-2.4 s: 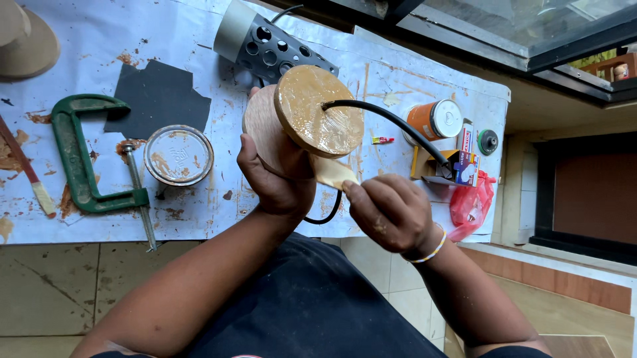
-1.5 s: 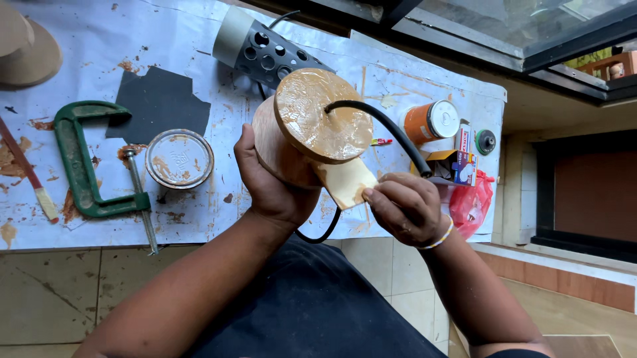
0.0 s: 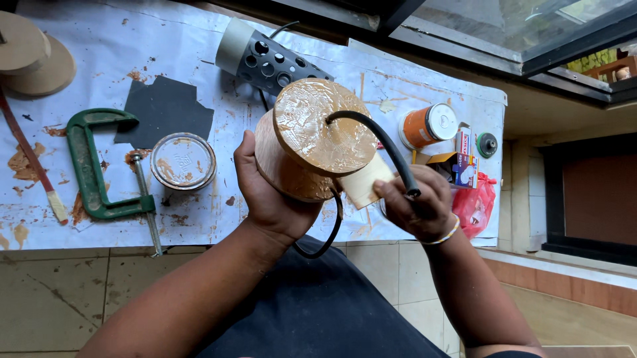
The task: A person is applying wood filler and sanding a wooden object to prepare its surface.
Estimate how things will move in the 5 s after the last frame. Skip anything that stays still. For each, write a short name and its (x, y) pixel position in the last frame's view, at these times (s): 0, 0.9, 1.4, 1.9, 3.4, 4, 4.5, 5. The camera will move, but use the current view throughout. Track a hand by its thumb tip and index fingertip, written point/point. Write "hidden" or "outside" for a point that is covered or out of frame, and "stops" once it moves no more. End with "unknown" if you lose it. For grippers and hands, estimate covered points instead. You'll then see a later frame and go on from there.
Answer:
flat cream filler spreader card: (365, 182) (365, 185) (362, 188) (358, 189) (356, 201) (373, 186) (371, 183) (356, 205)
left hand: (253, 133)/(297, 113) (255, 134)/(299, 114) (255, 136)/(295, 117) (250, 136)/(293, 115) (237, 139)/(276, 106) (238, 138)/(276, 113) stops
right hand: (386, 185)/(374, 184) (394, 181)/(378, 184) (391, 182)/(383, 187) (388, 177)/(377, 186) (378, 200)/(368, 203) (397, 181)/(384, 185) (392, 176)/(380, 182) (382, 196)/(379, 208)

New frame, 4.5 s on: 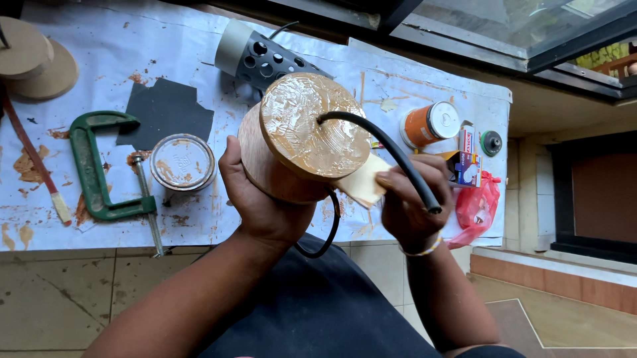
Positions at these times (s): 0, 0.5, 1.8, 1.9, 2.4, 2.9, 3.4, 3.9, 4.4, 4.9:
wooden spool-shaped lamp base with black cord: (306, 136) (306, 137) (325, 139) (331, 139) (347, 132) (363, 146) (372, 152) (383, 151) (363, 144) (318, 125)
flat cream filler spreader card: (365, 181) (352, 204) (400, 191) (389, 202) (422, 204) (429, 199) (447, 197) (432, 199) (402, 200) (389, 174)
left hand: (236, 137)/(278, 112) (233, 138)/(273, 111) (257, 147)/(289, 118) (263, 147)/(295, 117) (288, 147)/(312, 111) (311, 165)/(326, 129) (328, 164)/(343, 127) (337, 175)/(346, 128) (308, 162)/(328, 125) (248, 123)/(288, 96)
right hand: (387, 174)/(374, 181) (378, 194)/(375, 206) (430, 190)/(420, 194) (427, 192)/(414, 200) (445, 191)/(442, 197) (460, 186)/(451, 193) (476, 194)/(462, 191) (455, 192)/(449, 198) (430, 182)/(422, 186) (414, 165)/(402, 169)

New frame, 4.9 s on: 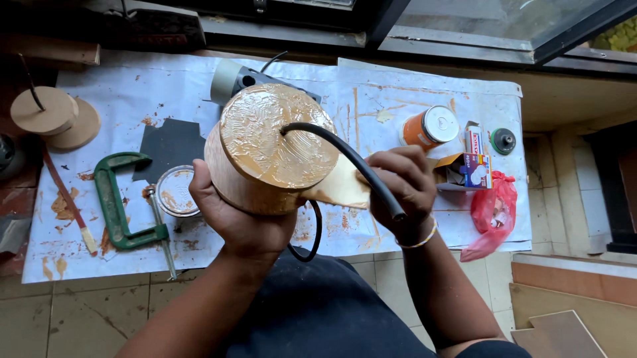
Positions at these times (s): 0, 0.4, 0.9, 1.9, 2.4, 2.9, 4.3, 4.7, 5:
wooden spool-shaped lamp base with black cord: (273, 147) (259, 142) (250, 146) (234, 145) (238, 143) (240, 140) (275, 133) (279, 129) (280, 139)
flat cream filler spreader card: (340, 185) (335, 182) (356, 174) (288, 182) (299, 176) (332, 184) (347, 147) (362, 119) (358, 132)
left hand: (198, 154)/(247, 124) (182, 151)/(231, 125) (168, 155)/(216, 132) (168, 207)/(163, 139) (172, 202)/(167, 135) (169, 188)/(179, 122) (205, 141)/(263, 113) (217, 126)/(283, 98) (215, 145)/(269, 127)
right hand: (362, 174)/(354, 179) (360, 172)/(352, 181) (394, 169)/(378, 173) (308, 193)/(295, 184) (315, 194)/(306, 182) (371, 192)/(371, 180) (354, 130)/(361, 117) (375, 112)/(382, 99) (379, 123)/(386, 112)

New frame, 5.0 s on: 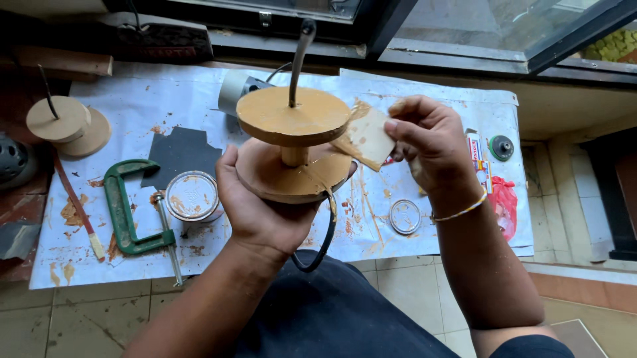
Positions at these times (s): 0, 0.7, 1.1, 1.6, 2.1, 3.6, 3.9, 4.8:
wooden spool-shaped lamp base with black cord: (294, 141) (315, 156) (323, 164) (344, 168) (367, 163) (346, 155) (341, 154) (337, 155)
flat cream filler spreader card: (366, 135) (381, 153) (374, 180) (398, 152) (430, 149) (392, 200) (382, 215) (416, 196)
left hand: (233, 146)/(282, 131) (248, 160)/(312, 138) (262, 150)/(326, 135) (283, 149)/(339, 127) (318, 160)/(351, 130) (307, 183)/(290, 138) (303, 184)/(284, 143) (288, 152)/(313, 122)
right hand: (386, 127)/(392, 116) (399, 143)/(402, 131) (390, 159)/(391, 142) (408, 146)/(400, 131) (446, 157)/(444, 139) (403, 220)/(405, 214) (402, 237)/(398, 227) (436, 192)/(430, 198)

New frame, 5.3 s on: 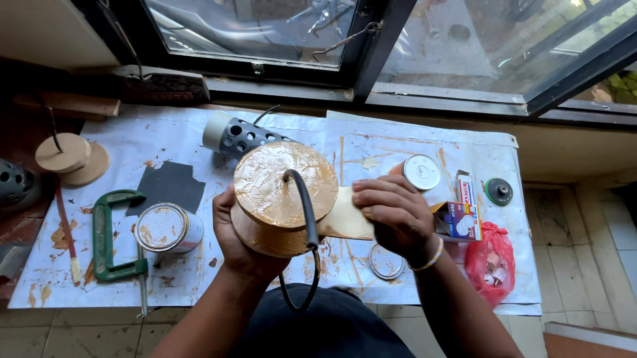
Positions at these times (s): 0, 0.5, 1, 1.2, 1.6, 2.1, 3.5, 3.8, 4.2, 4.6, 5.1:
wooden spool-shaped lamp base with black cord: (284, 196) (280, 200) (281, 206) (269, 205) (137, 220) (105, 270) (114, 239) (122, 236) (120, 234) (117, 230) (126, 231)
flat cream filler spreader card: (347, 216) (331, 233) (330, 242) (329, 225) (271, 207) hidden hidden hidden hidden (274, 232) (272, 219)
left hand: (230, 191)/(271, 168) (226, 197)/(274, 164) (225, 203)/(265, 175) (210, 205)/(255, 171) (84, 236)/(121, 193) (44, 258)/(75, 215) (43, 244)/(99, 213) (52, 239)/(108, 208) (55, 236)/(107, 206) (56, 236)/(70, 220) (64, 234)/(108, 207)
right hand: (360, 214)/(360, 216) (348, 234)/(347, 238) (346, 233)/(339, 240) (346, 218)/(342, 229) (285, 203)/(281, 195) (259, 219)/(267, 215) (268, 225)/(265, 228) (271, 225)/(267, 229) (273, 229)/(271, 232) (278, 225)/(276, 228) (289, 218)/(290, 215)

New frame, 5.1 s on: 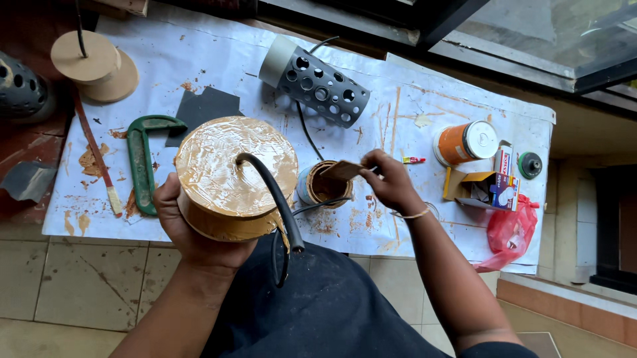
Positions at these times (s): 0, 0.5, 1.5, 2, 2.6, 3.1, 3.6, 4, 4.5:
wooden spool-shaped lamp base with black cord: (236, 177) (280, 151) (344, 187) (344, 179) (352, 167) (346, 161) (327, 155) (315, 151) (320, 157)
flat cream filler spreader card: (341, 170) (423, 180) (404, 229) (414, 215) (423, 187) (428, 197) (417, 206) (410, 215) (392, 214)
left hand: (176, 175)/(210, 145) (224, 150)/(268, 125) (286, 178)/(332, 147) (284, 170)/(332, 140) (292, 154)/(337, 128) (286, 151)/(327, 119) (263, 152)/(295, 117) (257, 159)/(275, 126) (262, 185)/(278, 133)
right hand: (361, 172)/(363, 169) (434, 186)/(440, 179) (430, 219)/(426, 214) (434, 207)/(430, 206) (434, 184)/(432, 185) (451, 192)/(447, 191) (450, 200)/(439, 206) (439, 211)/(431, 215) (428, 216)/(430, 216)

